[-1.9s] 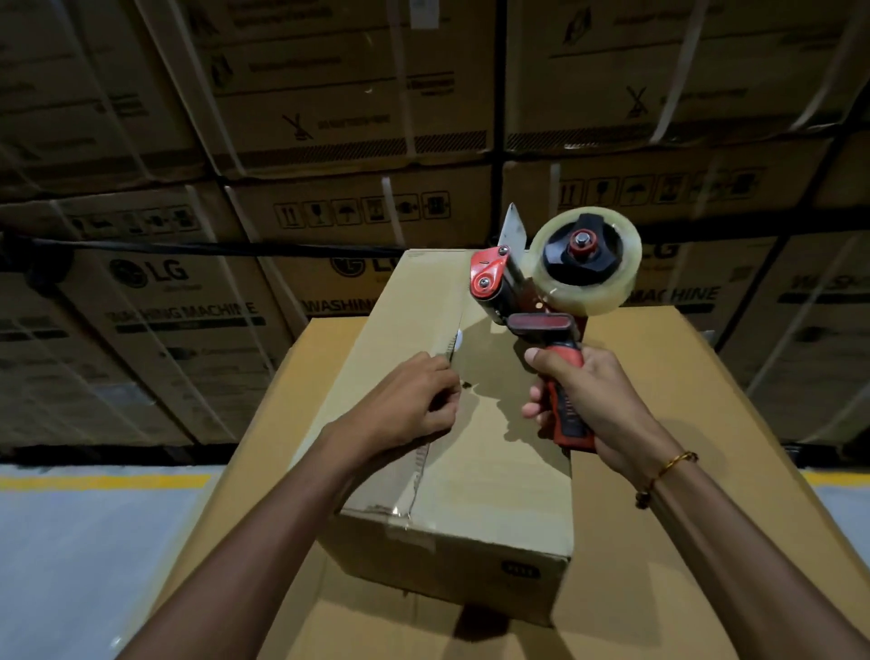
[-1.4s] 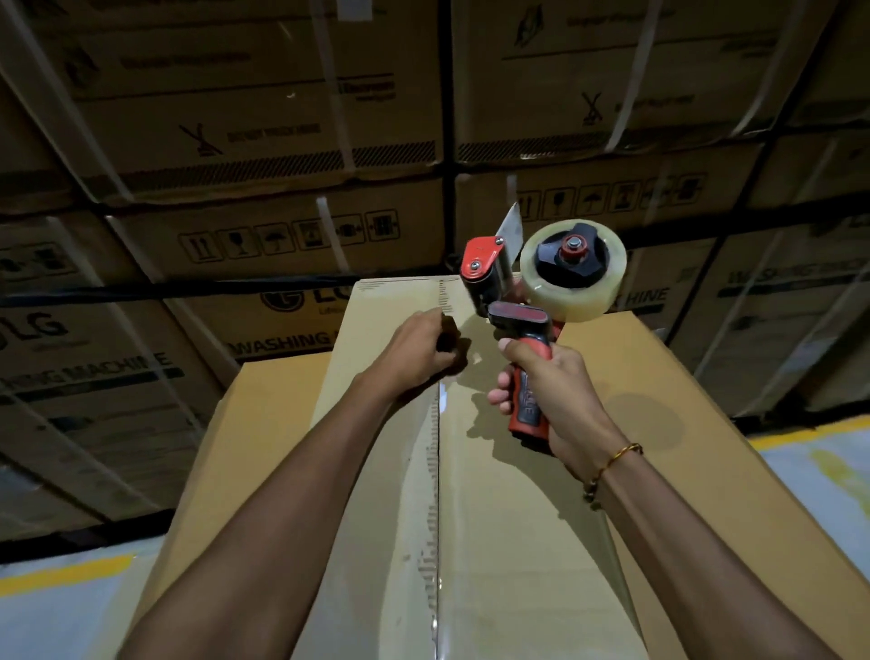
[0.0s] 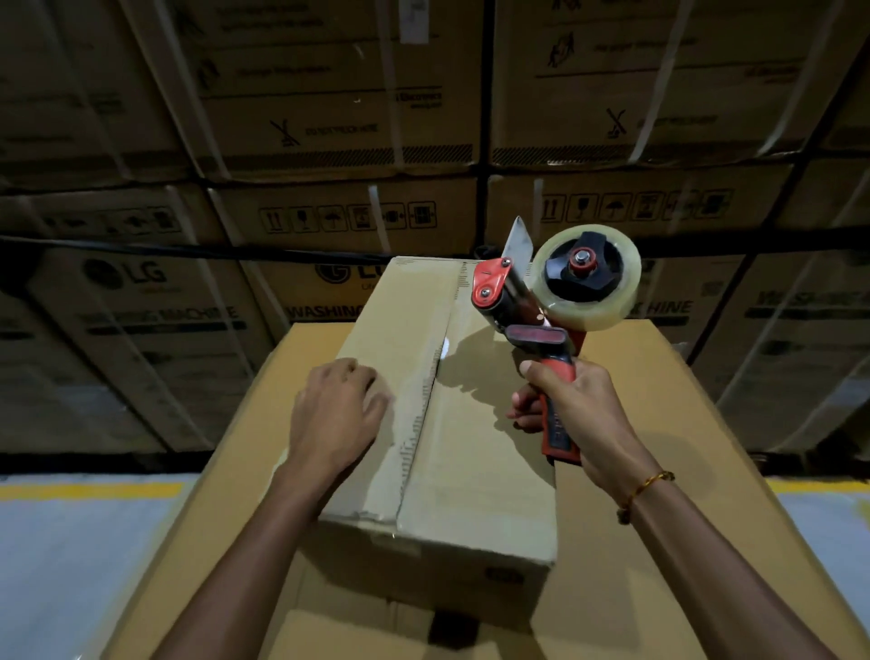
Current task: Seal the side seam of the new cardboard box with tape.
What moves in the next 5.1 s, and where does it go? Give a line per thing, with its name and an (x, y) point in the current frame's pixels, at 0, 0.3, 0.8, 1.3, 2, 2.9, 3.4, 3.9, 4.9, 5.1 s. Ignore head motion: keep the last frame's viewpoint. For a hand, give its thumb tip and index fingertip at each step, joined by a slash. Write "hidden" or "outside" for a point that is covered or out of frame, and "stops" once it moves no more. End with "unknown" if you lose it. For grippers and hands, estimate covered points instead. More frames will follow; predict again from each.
small cardboard box: (432, 429) (424, 450) (513, 432) (523, 443) stops
red and black tape dispenser: (551, 310) (563, 343) (595, 363) (552, 350) (503, 333) (526, 358) (516, 378) (515, 391) (495, 425) (470, 438)
left hand: (381, 389)/(373, 378) (343, 434)/(301, 450) (417, 396)/(378, 381) (412, 304)/(467, 321) (387, 307)/(456, 329) (472, 370)/(467, 376) (482, 375)/(490, 384) (464, 380)/(475, 378) (369, 373)/(359, 356) (351, 388)/(346, 375)
right hand: (526, 366)/(526, 370) (544, 406)/(541, 408) (604, 431)/(607, 431) (563, 418)/(571, 429) (505, 397)/(515, 407) (551, 436)/(558, 412) (569, 463)/(580, 423) (574, 482)/(584, 437) (545, 504)/(550, 490) (522, 517)/(533, 492)

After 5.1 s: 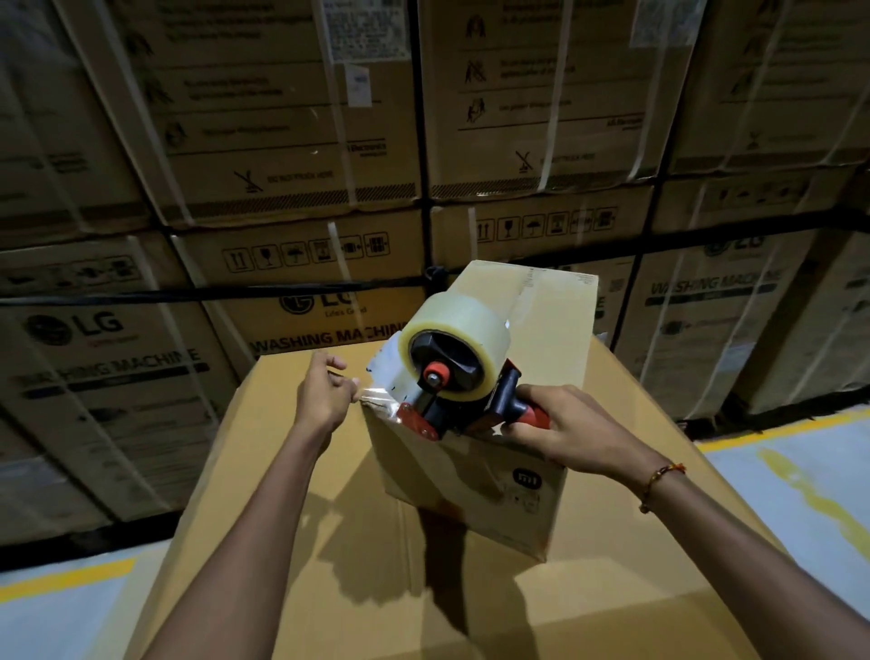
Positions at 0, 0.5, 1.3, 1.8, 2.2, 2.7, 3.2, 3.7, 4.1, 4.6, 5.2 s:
small cardboard box: (489, 415) (489, 415) (489, 415) (489, 415) (489, 415) (489, 415) (489, 415) (503, 403) (504, 404) (504, 404) (486, 401)
red and black tape dispenser: (457, 384) (457, 391) (452, 398) (463, 378) (457, 392) (459, 393) (443, 390) (515, 400) (506, 402) (555, 417) (570, 423)
left hand: (348, 380)/(342, 370) (359, 385)/(346, 376) (356, 388)/(361, 385) (359, 384)/(358, 379) (357, 395)/(362, 388) (353, 388)/(366, 397) (360, 408)/(374, 400) (380, 388)/(339, 378) (428, 419)/(378, 385) (442, 416)/(384, 382) (470, 420)/(417, 383)
right hand: (503, 425)/(507, 418) (501, 430)/(509, 426) (499, 438)/(508, 435) (504, 422)/(508, 414) (501, 431)/(513, 428) (504, 433)/(520, 431) (501, 421)/(527, 420) (566, 443)/(579, 443) (560, 442)/(575, 439) (625, 457)/(632, 446) (644, 465)/(650, 453)

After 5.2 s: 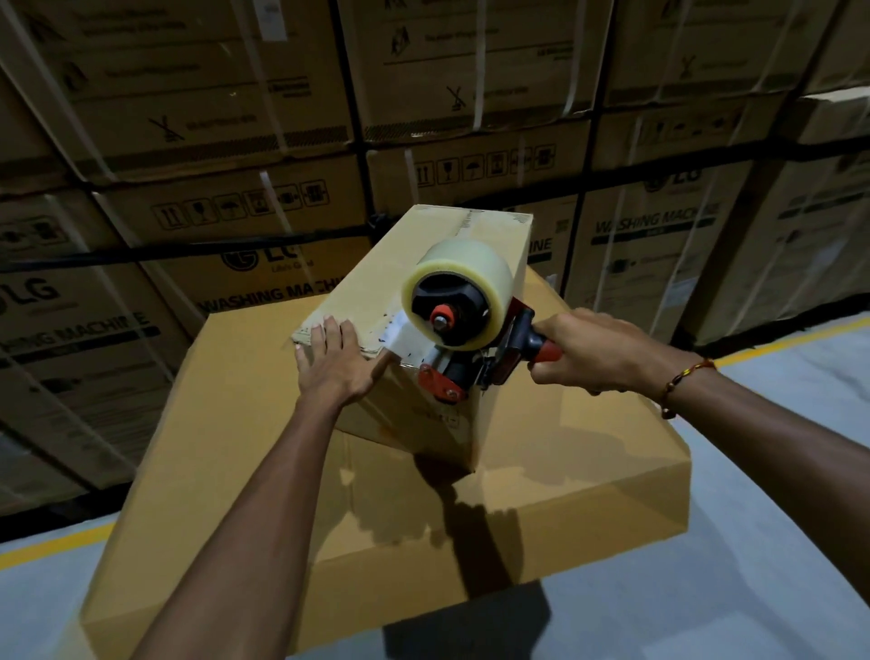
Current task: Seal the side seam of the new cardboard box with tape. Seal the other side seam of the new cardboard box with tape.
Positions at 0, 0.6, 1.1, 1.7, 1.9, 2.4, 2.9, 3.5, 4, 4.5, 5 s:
small cardboard box: (415, 333) (404, 319) (401, 304) (404, 304) (402, 305) (412, 298) stops
red and black tape dispenser: (466, 335) (451, 335) (435, 323) (455, 331) (444, 336) (450, 330) (494, 335) (519, 395) (504, 389) stops
left hand: (390, 346)/(343, 318) (359, 322)/(320, 298) (379, 332)/(353, 293) (378, 329)/(359, 294) (376, 319)/(383, 292) (361, 224)/(414, 236) (410, 267)/(413, 268) (424, 347)/(400, 320) (349, 353)/(359, 365) (384, 343)/(378, 357) (314, 353)/(312, 353)
right hand: (528, 366)/(536, 356) (503, 371)/(517, 364) (483, 354)/(492, 351) (504, 359)/(511, 354) (492, 362)/(498, 356) (488, 357)/(503, 354) (521, 370)/(527, 378) (513, 419)/(511, 421) (477, 363)/(501, 380) (389, 334)/(400, 331) (371, 358)/(386, 331)

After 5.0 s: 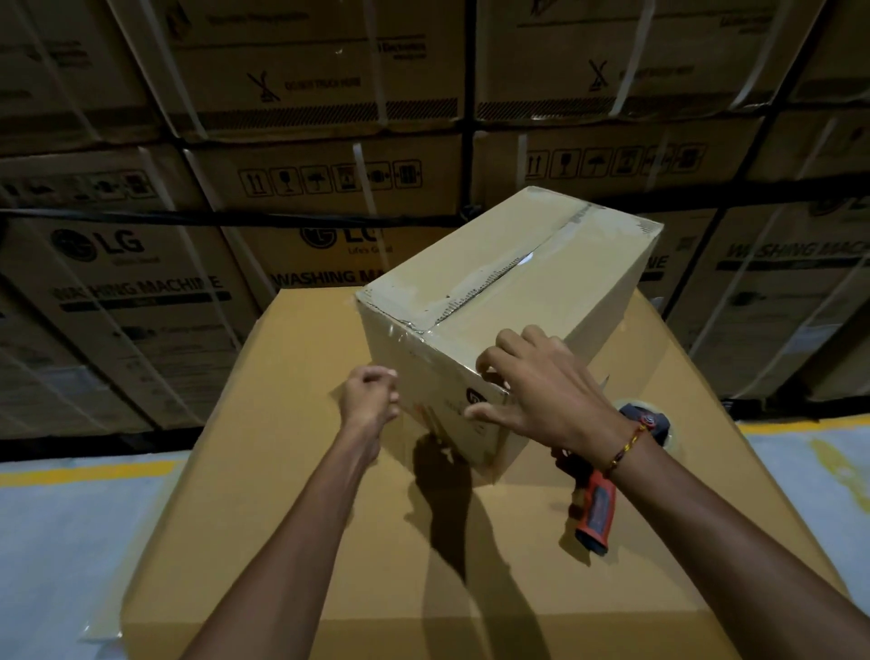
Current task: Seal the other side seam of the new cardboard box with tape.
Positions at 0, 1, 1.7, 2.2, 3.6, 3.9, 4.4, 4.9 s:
small cardboard box: (510, 316) (510, 316) (510, 316) (500, 320) (473, 295) (471, 295) (424, 296) (419, 312)
left hand: (390, 372)/(387, 372) (380, 311)/(380, 314) (383, 293)/(366, 293) (380, 291)/(374, 299) (407, 284)/(393, 279) (525, 286)/(508, 282) (569, 275)/(529, 262) (525, 325)/(494, 276)
right hand: (466, 410)/(486, 374) (394, 323)/(400, 315) (406, 335)/(406, 332) (457, 349)/(476, 332) (520, 291)/(520, 289) (635, 265)/(638, 262) (605, 264)/(576, 287) (552, 281)/(550, 290)

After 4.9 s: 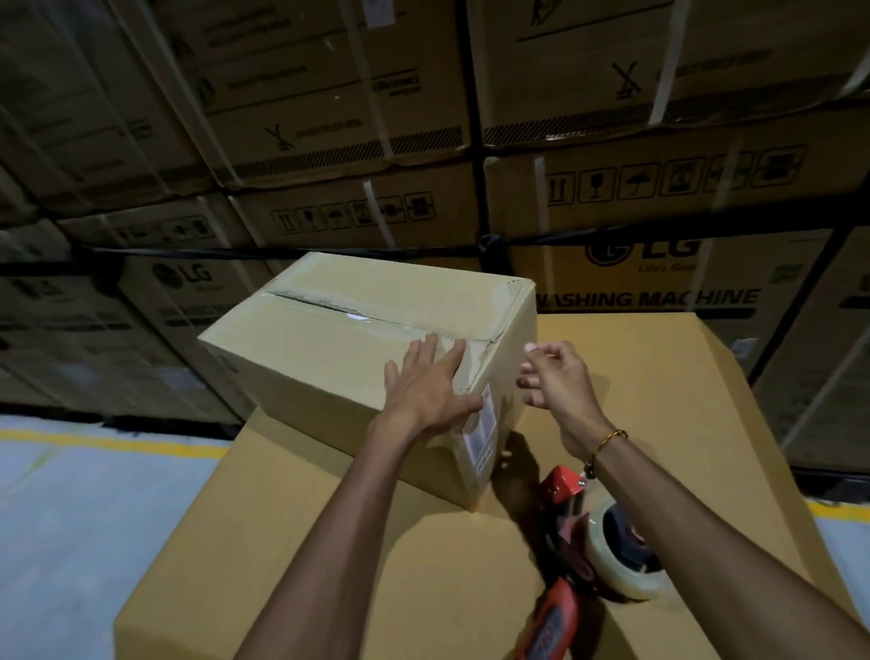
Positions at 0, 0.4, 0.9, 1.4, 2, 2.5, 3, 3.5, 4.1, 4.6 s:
small cardboard box: (387, 365) (359, 391) (326, 410) (324, 414) (332, 418) stops
red and black tape dispenser: (591, 551) (591, 551) (591, 551) (591, 551) (584, 555) (599, 527) (550, 352) (421, 324) (339, 298) (345, 306)
left hand: (484, 395)/(462, 333) (404, 466)/(415, 392) (288, 483)/(278, 391) (270, 458)/(278, 392) (462, 437)/(466, 412) (466, 424)/(471, 407) (404, 330)/(468, 316) (243, 376)/(312, 352) (161, 299)/(238, 283) (234, 327)/(268, 340)
right hand: (527, 343)/(529, 351) (496, 329)/(513, 319) (438, 411)/(461, 400) (422, 455)/(439, 453) (553, 578)/(546, 599) (549, 541)/(558, 559) (502, 408)/(515, 420) (372, 383)/(385, 386) (292, 367)/(312, 367) (302, 377)/(331, 379)

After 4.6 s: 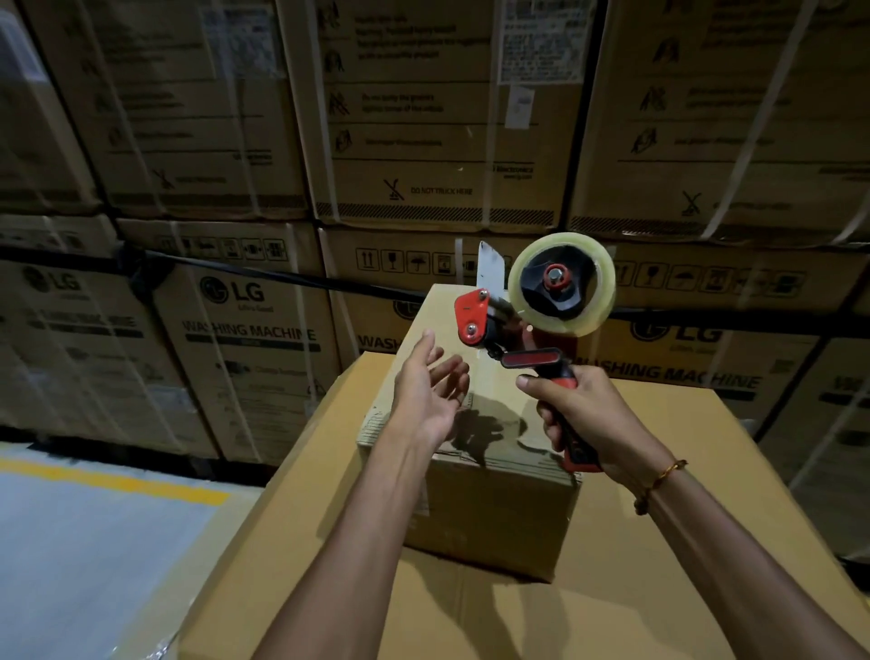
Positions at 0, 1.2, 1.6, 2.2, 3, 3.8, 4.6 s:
red and black tape dispenser: (537, 331) (503, 347) (495, 348) (459, 410) (462, 416) (454, 423) (531, 433)
left hand: (440, 334)/(452, 352) (454, 382)/(470, 370) (424, 379)/(431, 375) (344, 431)/(346, 457) (354, 435)/(359, 453) (369, 429)/(380, 433) (374, 421)/(364, 428)
right hand: (520, 382)/(527, 389) (544, 405)/(550, 382) (533, 409)/(531, 389) (503, 456)/(502, 444) (506, 465)/(509, 458) (510, 460)/(520, 453) (594, 462)/(602, 455)

